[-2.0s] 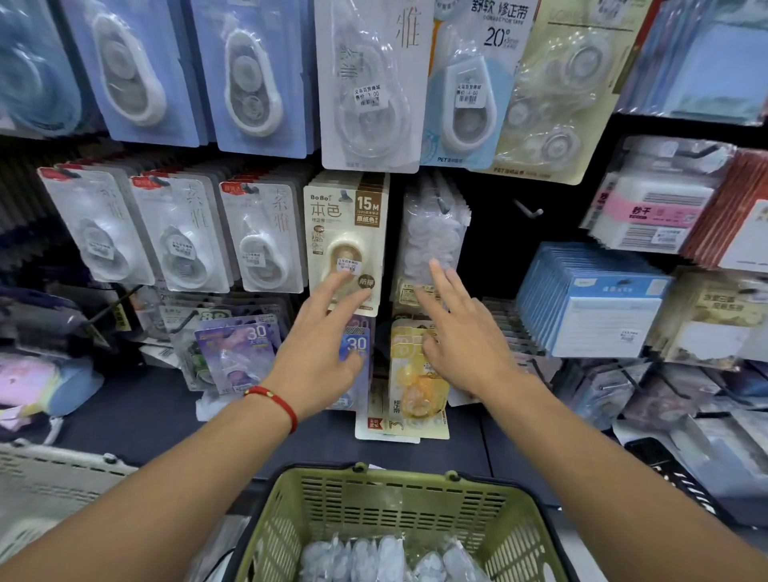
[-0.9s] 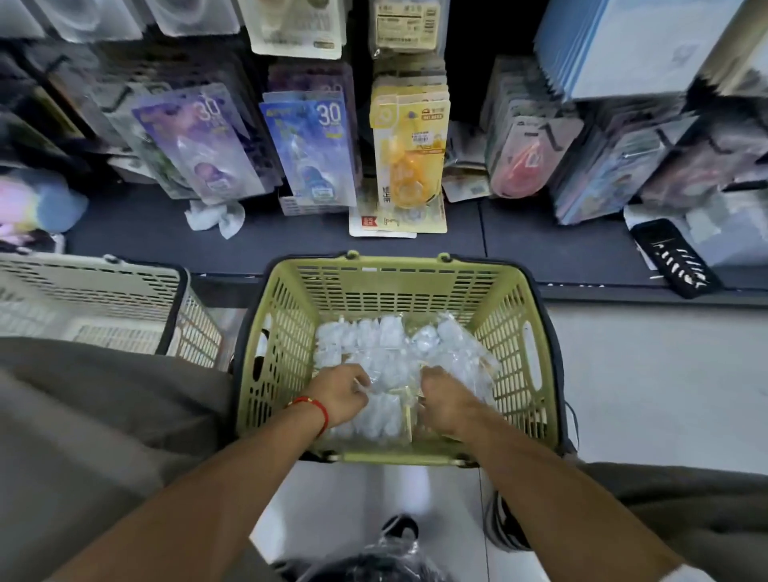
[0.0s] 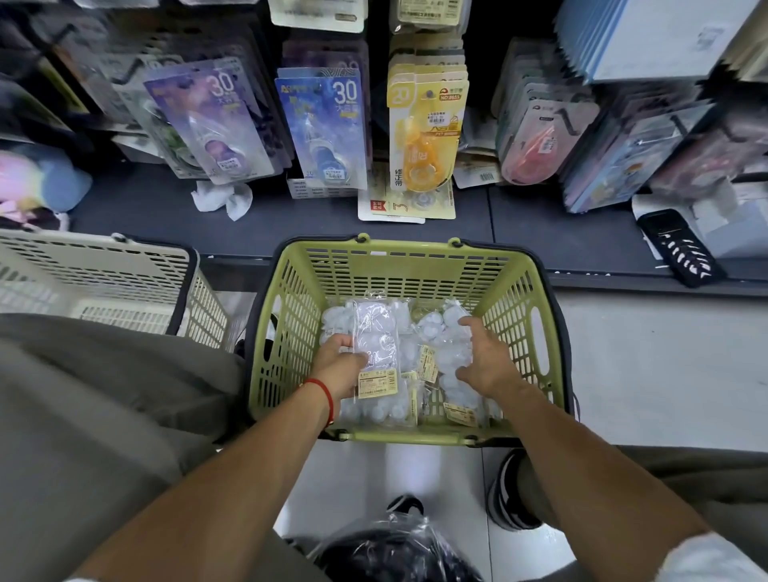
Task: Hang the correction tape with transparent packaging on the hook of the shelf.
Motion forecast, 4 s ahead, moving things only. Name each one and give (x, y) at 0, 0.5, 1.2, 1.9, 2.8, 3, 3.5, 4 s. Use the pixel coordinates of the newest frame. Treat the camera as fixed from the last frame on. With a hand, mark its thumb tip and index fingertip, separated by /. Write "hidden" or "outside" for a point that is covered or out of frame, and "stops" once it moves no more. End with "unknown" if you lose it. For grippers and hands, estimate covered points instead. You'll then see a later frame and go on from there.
bunch of clear correction tape packs: (376, 348) (389, 315) (381, 91) outside outside outside outside outside
clear correction tape pack: (454, 350) (439, 326) (447, 97) outside hidden hidden hidden hidden
left hand: (364, 360)/(365, 349) (375, 316)/(380, 310) (441, 83)/(365, 42) outside outside outside outside outside
right hand: (459, 371)/(459, 326) (463, 305)/(454, 281) (449, 73)/(459, 79) outside outside outside outside outside

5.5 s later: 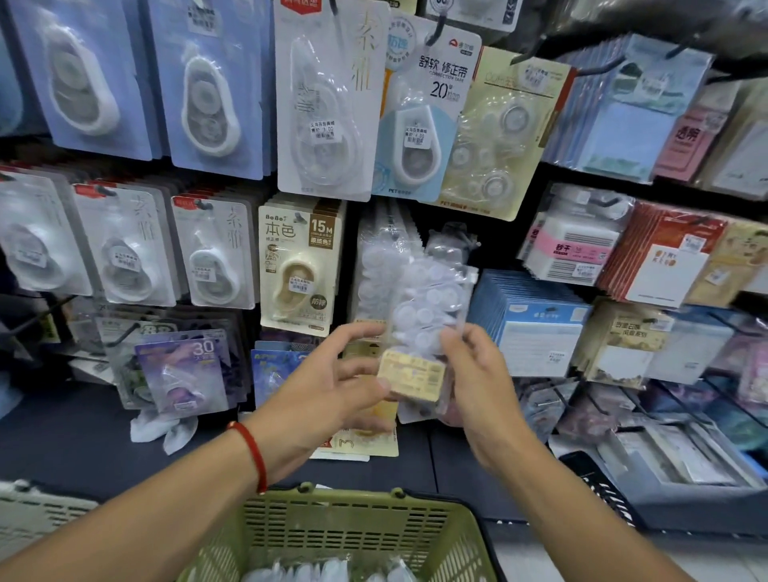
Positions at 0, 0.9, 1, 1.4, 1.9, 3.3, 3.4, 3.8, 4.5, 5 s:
bunch of clear correction tape packs: (424, 326) (453, 309) (443, 290) (443, 290) (443, 290) (443, 290) (443, 290) (443, 290) (443, 290) hidden
bunch of clear correction tape packs: hidden hidden hidden hidden outside outside outside outside (379, 432) (368, 320)
clear correction tape pack: hidden hidden hidden hidden outside outside outside outside (446, 441) (482, 314)
left hand: (389, 386)/(388, 332) (413, 415)/(420, 369) (398, 442)/(411, 410) outside outside outside outside outside (408, 451)/(377, 410) (382, 336)/(349, 279)
right hand: (440, 330)/(433, 341) (471, 335)/(477, 322) (469, 359)/(474, 338) outside/(433, 580) outside outside outside outside (437, 422)/(434, 420) (487, 294)/(484, 311)

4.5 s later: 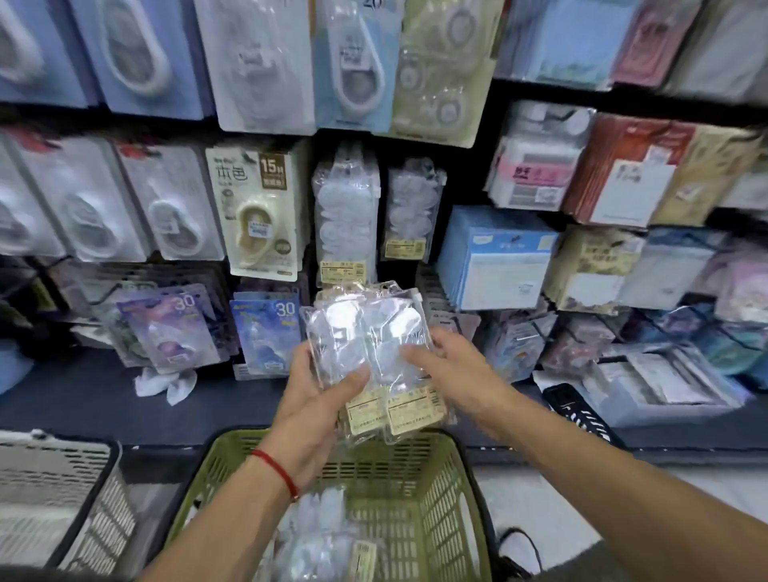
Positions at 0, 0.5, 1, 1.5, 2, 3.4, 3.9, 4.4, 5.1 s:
bunch of clear correction tape packs: (343, 360) (317, 253) (324, 271) (338, 273) (322, 268) (317, 267) (324, 270) (407, 251) (415, 232)
clear correction tape pack: (403, 362) (436, 241) (416, 212) (412, 210) hidden hidden hidden hidden hidden
clear correction tape pack: hidden hidden hidden hidden hidden (428, 243) (413, 217) hidden hidden
left hand: (369, 374)/(343, 342) (330, 265)/(297, 213) (329, 286)/(305, 237) (337, 266)/(340, 245) (323, 275)/(325, 254) (329, 279)/(331, 249) (325, 285)/(331, 256) (374, 318)/(376, 264) (360, 309)/(380, 266)
right hand: (398, 348)/(397, 348) (442, 221)/(442, 240) (431, 239)/(443, 221) (362, 266)/(359, 258) (435, 224)/(433, 231) (430, 249)/(431, 243) (423, 250)/(437, 211) (428, 236)/(419, 249) (439, 252)/(452, 212)

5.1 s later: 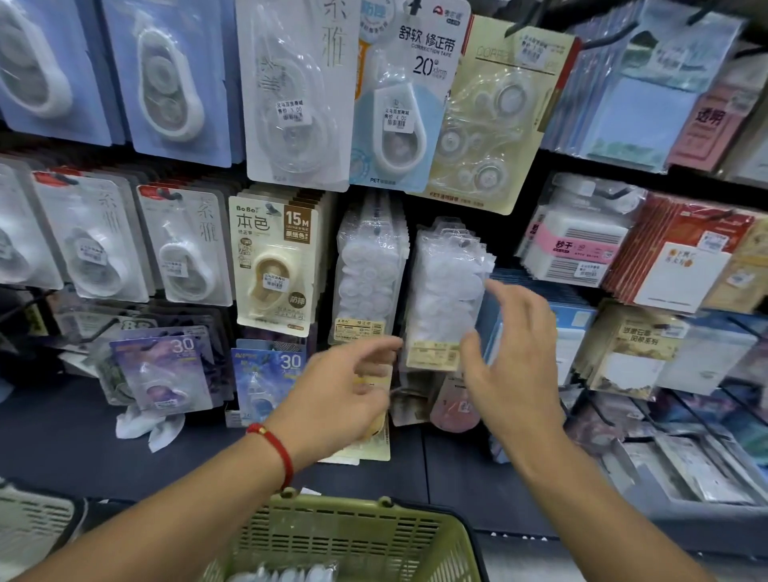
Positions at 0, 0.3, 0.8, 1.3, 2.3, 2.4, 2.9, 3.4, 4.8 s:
green shopping basket: (342, 542) (342, 542) (342, 542) outside outside outside (450, 542) stops
bunch of clear correction tape packs: (444, 302) (440, 266) (430, 247) stops
bunch of clear correction tape packs: hidden hidden hidden outside outside outside outside outside (380, 448)
left hand: (377, 385)/(403, 336) (349, 358)/(379, 302) (324, 394)/(355, 368) outside/(193, 525) outside/(274, 555) outside/(272, 556) (408, 580)/outside outside (411, 495)/(370, 412)
right hand: (470, 328)/(486, 285) (419, 337)/(425, 286) (417, 321)/(412, 298) outside/(490, 571) outside outside outside outside (420, 447)/(422, 438)

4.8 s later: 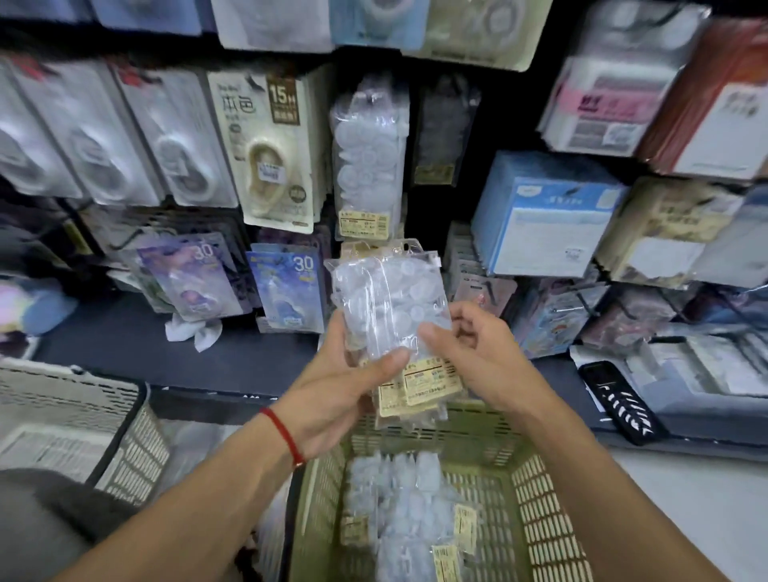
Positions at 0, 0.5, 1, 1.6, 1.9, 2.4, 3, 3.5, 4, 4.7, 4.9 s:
bunch of clear correction tape packs: (378, 322) (368, 227) (365, 214) (358, 189) (360, 200) (356, 199) (355, 199) (349, 200) (433, 219) (457, 203) (444, 185)
clear correction tape pack: (414, 330) (479, 186) (469, 185) (454, 96) hidden hidden hidden hidden hidden hidden hidden
clear correction tape pack: hidden hidden hidden (434, 219) (470, 191) (461, 189) (452, 113) hidden hidden hidden hidden
clear correction tape pack: hidden hidden hidden hidden hidden hidden (444, 209) (457, 191) (456, 108) hidden hidden
left hand: (409, 362)/(375, 297) (389, 257)/(352, 178) (380, 246)/(351, 176) (415, 228)/(371, 184) (384, 219)/(349, 169) (383, 220)/(344, 171) (395, 214)/(363, 183) (366, 232)/(352, 181) (421, 257)/(411, 210) (423, 264)/(421, 210) (376, 260)/(388, 203)
right hand: (419, 322)/(425, 319) (485, 189)/(481, 187) (475, 184)/(471, 179) (448, 204)/(442, 214) (485, 172)/(479, 172) (496, 171)/(498, 151) (465, 187)/(460, 195) (489, 171)/(483, 171) (450, 189)/(440, 212) (476, 176)/(471, 188) (461, 219)/(473, 169)

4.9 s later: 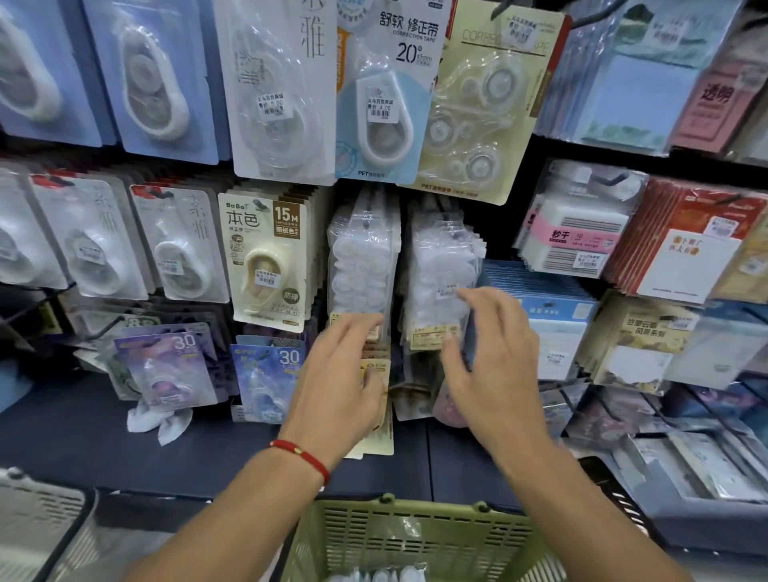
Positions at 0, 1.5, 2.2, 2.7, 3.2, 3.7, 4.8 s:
bunch of clear correction tape packs: hidden outside (379, 576) outside outside outside (403, 563)
clear correction tape pack: hidden hidden hidden hidden outside outside (443, 573)
left hand: (366, 368)/(380, 313) outside outside outside outside outside (394, 569)/(412, 557)
right hand: (449, 333)/(460, 289) outside/(399, 580) outside outside outside outside (448, 579)/outside

